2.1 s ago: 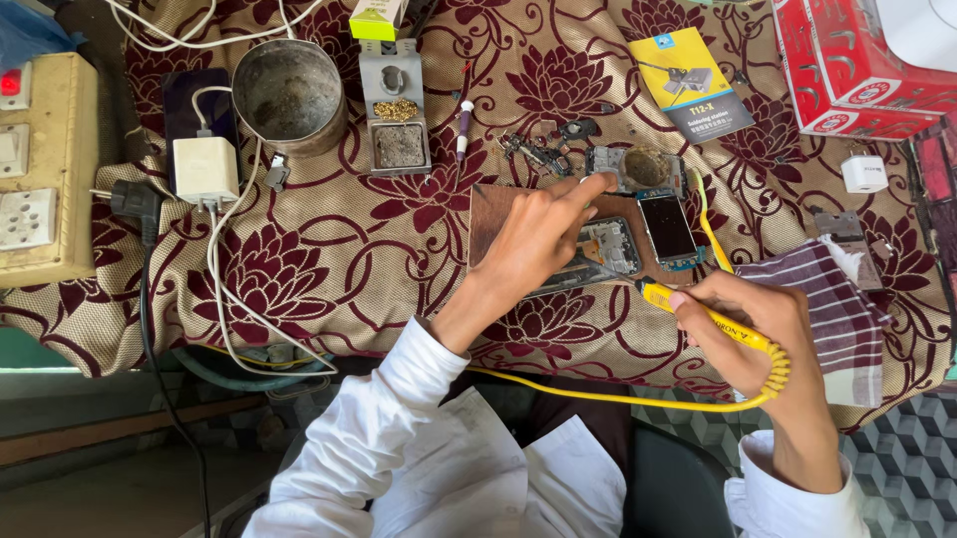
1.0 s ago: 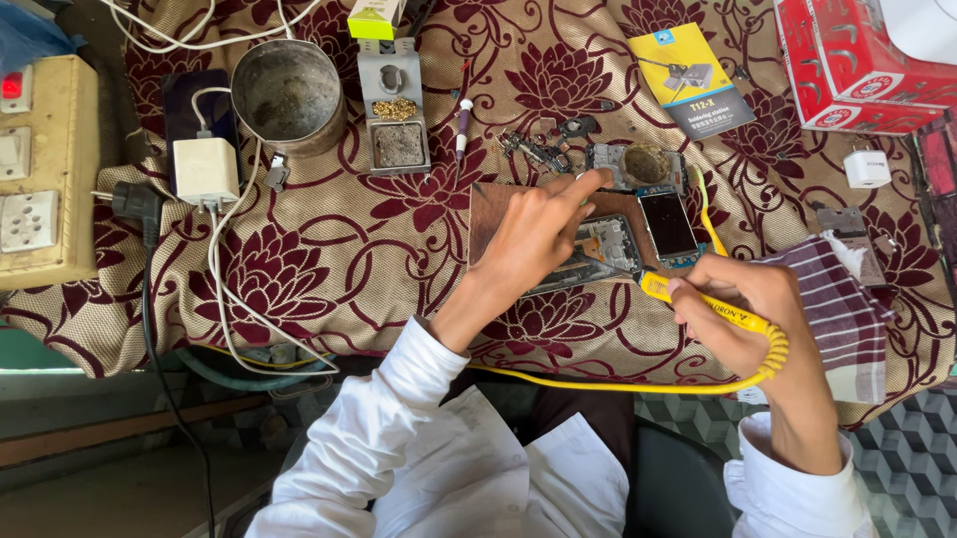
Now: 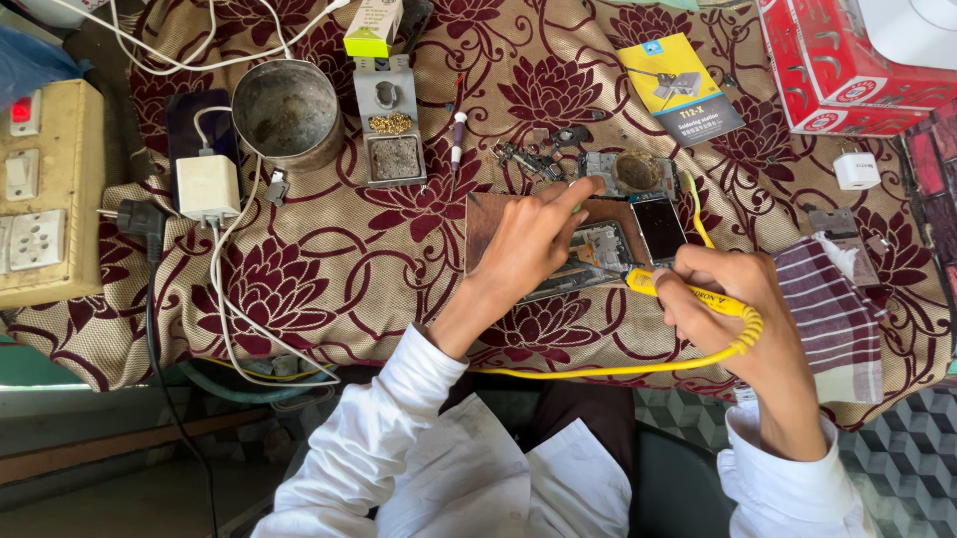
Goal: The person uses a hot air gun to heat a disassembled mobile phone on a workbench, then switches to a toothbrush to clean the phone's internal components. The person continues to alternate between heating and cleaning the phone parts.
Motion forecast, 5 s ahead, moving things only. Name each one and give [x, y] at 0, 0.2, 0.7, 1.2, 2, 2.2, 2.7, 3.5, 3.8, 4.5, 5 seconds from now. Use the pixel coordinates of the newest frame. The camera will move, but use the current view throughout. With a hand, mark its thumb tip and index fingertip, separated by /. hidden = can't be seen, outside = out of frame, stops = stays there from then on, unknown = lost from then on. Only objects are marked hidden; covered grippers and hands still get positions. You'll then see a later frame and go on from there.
yellow soldering iron: [679, 291] [681, 294] [678, 308] [688, 291] [693, 306] [694, 307] [696, 315] [687, 327] [693, 321] [701, 326] [694, 319]
right hand: [664, 279]/[676, 303] [661, 281]/[676, 305] [651, 306]/[670, 315] [670, 282]/[680, 309] [680, 297]/[684, 314] [679, 296]/[683, 313] [684, 306]/[683, 320] [665, 325]/[666, 323] [678, 310]/[676, 321] [687, 314]/[683, 318] [678, 315]/[677, 318]

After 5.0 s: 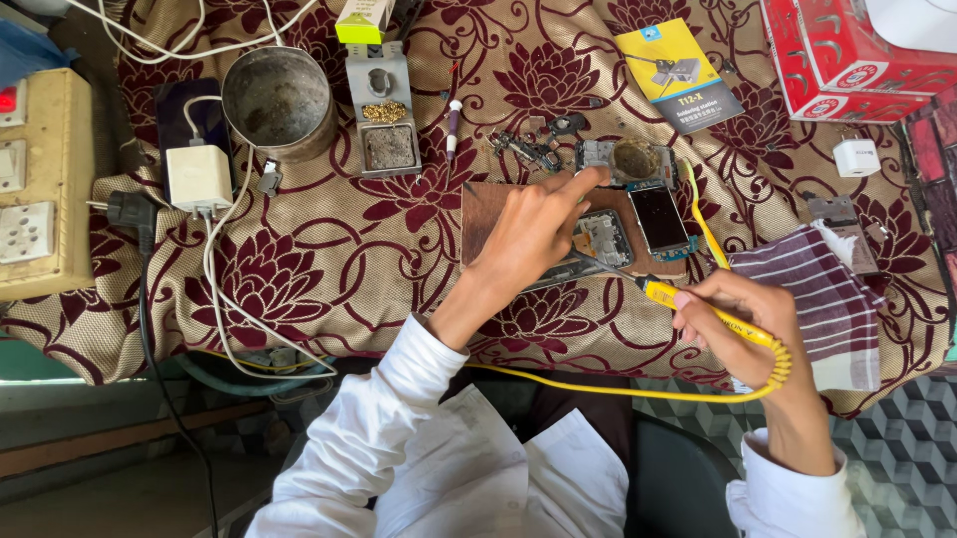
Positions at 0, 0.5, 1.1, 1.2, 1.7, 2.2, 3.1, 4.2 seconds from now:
yellow soldering iron: [698, 309] [713, 304] [718, 264] [719, 262] [729, 270] [721, 253] [723, 256] [694, 321]
right hand: [682, 306]/[681, 309] [703, 296]/[701, 303] [709, 266]/[706, 272] [708, 258]/[706, 270] [722, 261]/[722, 277] [713, 251]/[715, 263] [715, 253]/[713, 262] [681, 309]/[681, 320]

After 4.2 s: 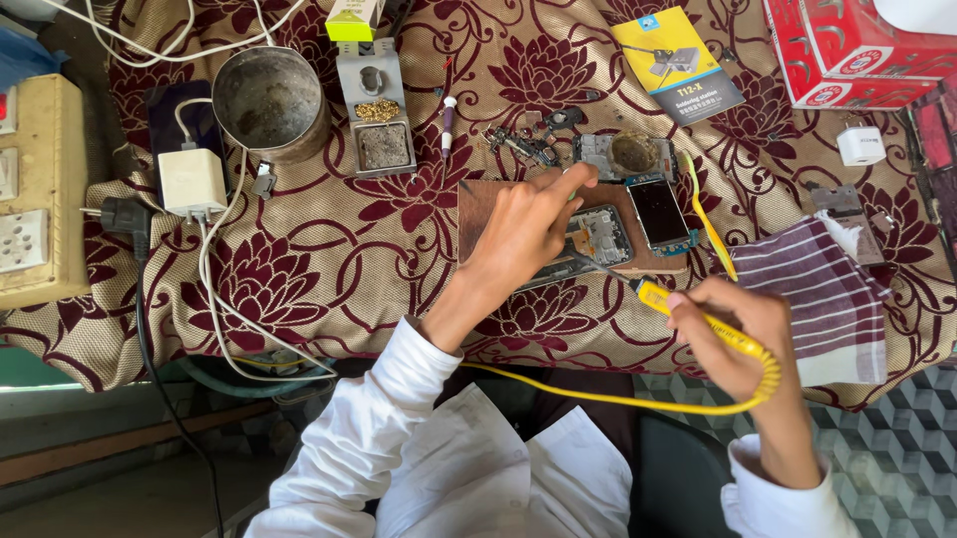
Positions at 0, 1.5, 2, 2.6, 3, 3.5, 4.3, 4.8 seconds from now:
yellow soldering iron: [691, 317] [659, 337] [654, 340] [649, 335] [645, 339] [641, 344] [644, 341] [654, 337]
right hand: [678, 304]/[678, 316] [652, 330]/[658, 333] [645, 332]/[653, 331] [645, 321]/[655, 342] [634, 330]/[647, 341] [625, 343]/[635, 341] [632, 332]/[646, 341] [639, 330]/[650, 337]

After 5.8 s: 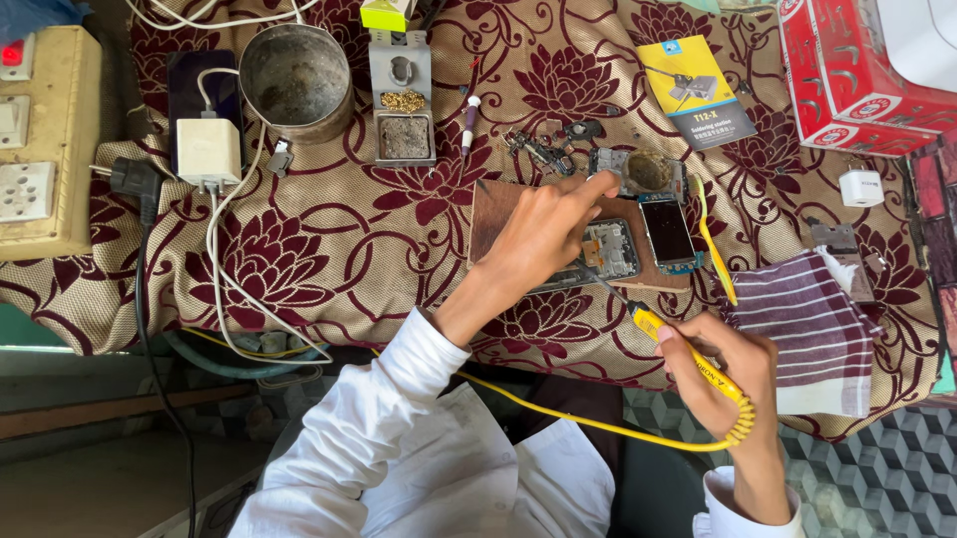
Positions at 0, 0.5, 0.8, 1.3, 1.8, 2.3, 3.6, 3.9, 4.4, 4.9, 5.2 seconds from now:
yellow soldering iron: [674, 342] [653, 350] [667, 350] [669, 349] [674, 345] [689, 347] [676, 352] [668, 352] [655, 349] [657, 352] [663, 345]
right hand: [668, 334]/[668, 341] [638, 345]/[649, 346] [656, 337]/[665, 338] [658, 336]/[665, 338] [665, 333]/[671, 346] [684, 335]/[685, 342] [669, 338]/[678, 347] [662, 339]/[670, 345] [649, 336]/[661, 342] [652, 340]/[661, 350] [664, 330]/[669, 355]

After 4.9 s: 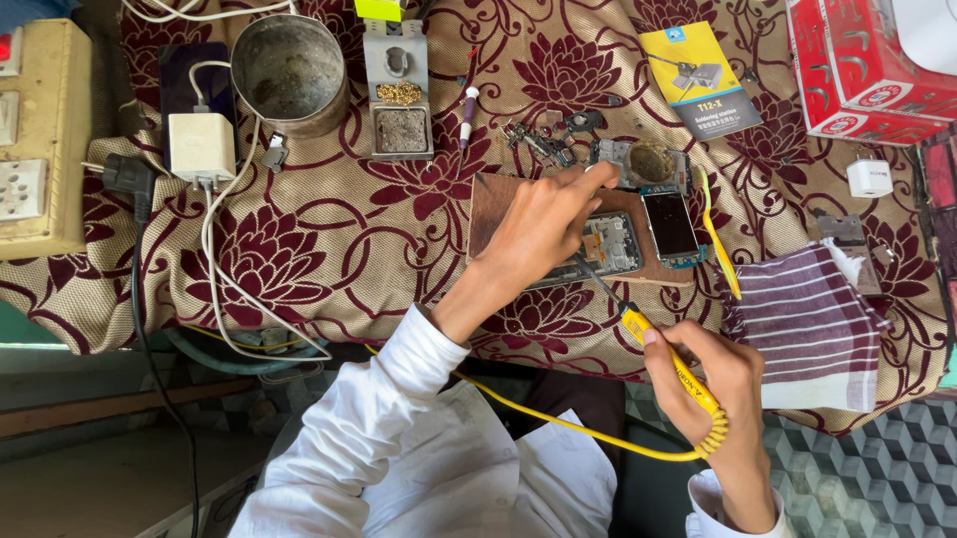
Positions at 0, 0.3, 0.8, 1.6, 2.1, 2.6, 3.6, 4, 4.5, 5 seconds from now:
yellow soldering iron: [658, 348] [664, 341] [674, 310] [683, 248] [677, 240] [680, 258] [693, 295] [692, 296] [694, 299] [683, 305]
right hand: [653, 336]/[662, 346] [665, 326]/[670, 351] [661, 294]/[676, 318] [660, 234]/[684, 251] [654, 230]/[682, 246] [655, 250]/[681, 264] [675, 276]/[691, 294] [675, 277]/[691, 295] [677, 279]/[694, 298] [660, 293]/[678, 305]

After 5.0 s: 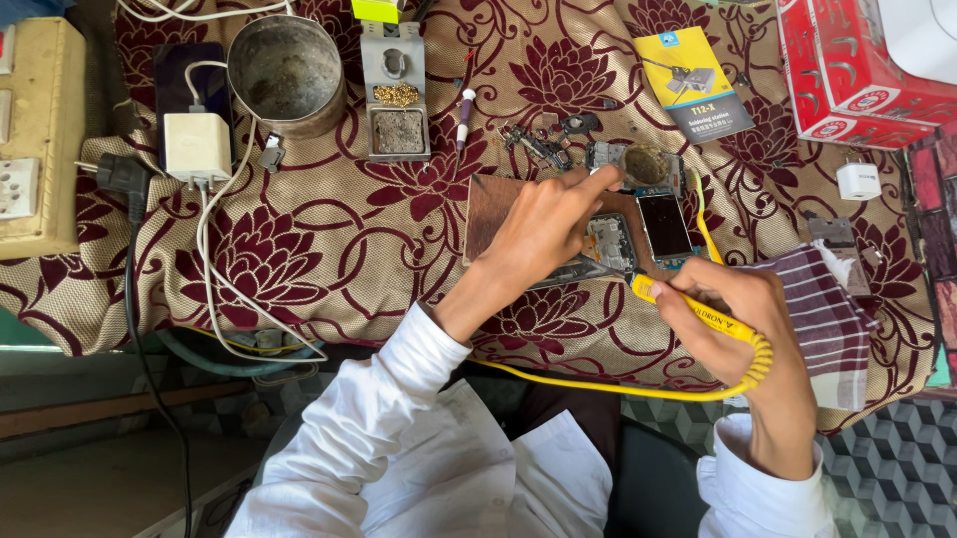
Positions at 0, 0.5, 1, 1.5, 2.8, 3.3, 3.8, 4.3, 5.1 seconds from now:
yellow soldering iron: [682, 305] [674, 329] [666, 338] [674, 334] [666, 328] [683, 320] [669, 331] [685, 318] [674, 338]
right hand: [659, 293]/[676, 305] [663, 312]/[675, 334] [655, 322]/[673, 340] [667, 315]/[678, 342] [649, 320]/[661, 325] [677, 300]/[678, 328] [651, 322]/[662, 328] [678, 297]/[674, 327] [656, 321]/[666, 324]

